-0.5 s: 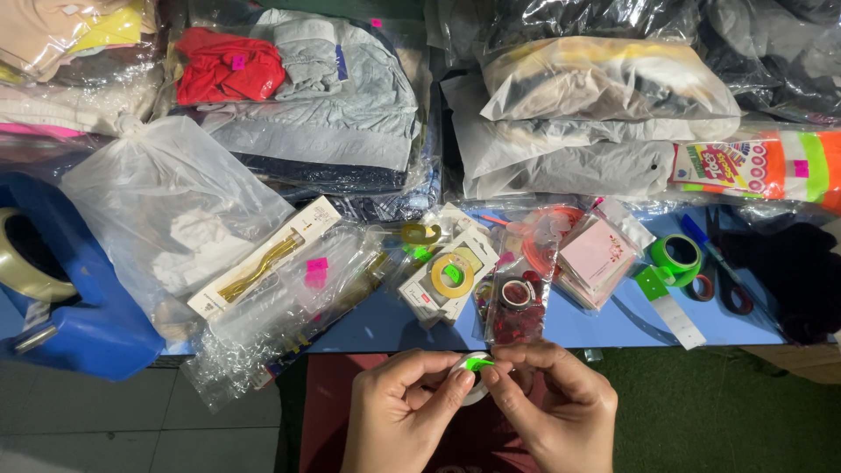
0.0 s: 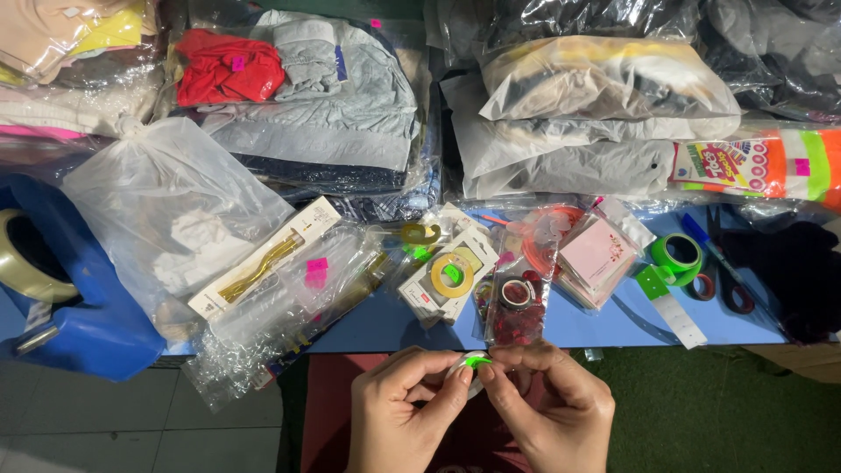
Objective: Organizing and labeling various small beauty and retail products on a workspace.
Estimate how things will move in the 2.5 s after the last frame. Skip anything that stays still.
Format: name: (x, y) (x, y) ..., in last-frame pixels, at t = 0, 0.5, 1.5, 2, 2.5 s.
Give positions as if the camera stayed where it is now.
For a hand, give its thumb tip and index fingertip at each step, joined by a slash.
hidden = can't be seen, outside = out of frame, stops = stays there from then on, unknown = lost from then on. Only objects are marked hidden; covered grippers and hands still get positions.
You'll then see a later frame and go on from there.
white tape roll with green label: (472, 373) (471, 373) (466, 374) (474, 384) (408, 368)
left hand: (466, 379)/(460, 364) (466, 375)/(462, 365) (461, 378)/(464, 362) (472, 390)/(477, 372) (392, 376)/(396, 354)
right hand: (487, 375)/(496, 360) (480, 373)/(493, 351) (473, 366)/(478, 338) (479, 373)/(478, 339) (432, 381)/(427, 342)

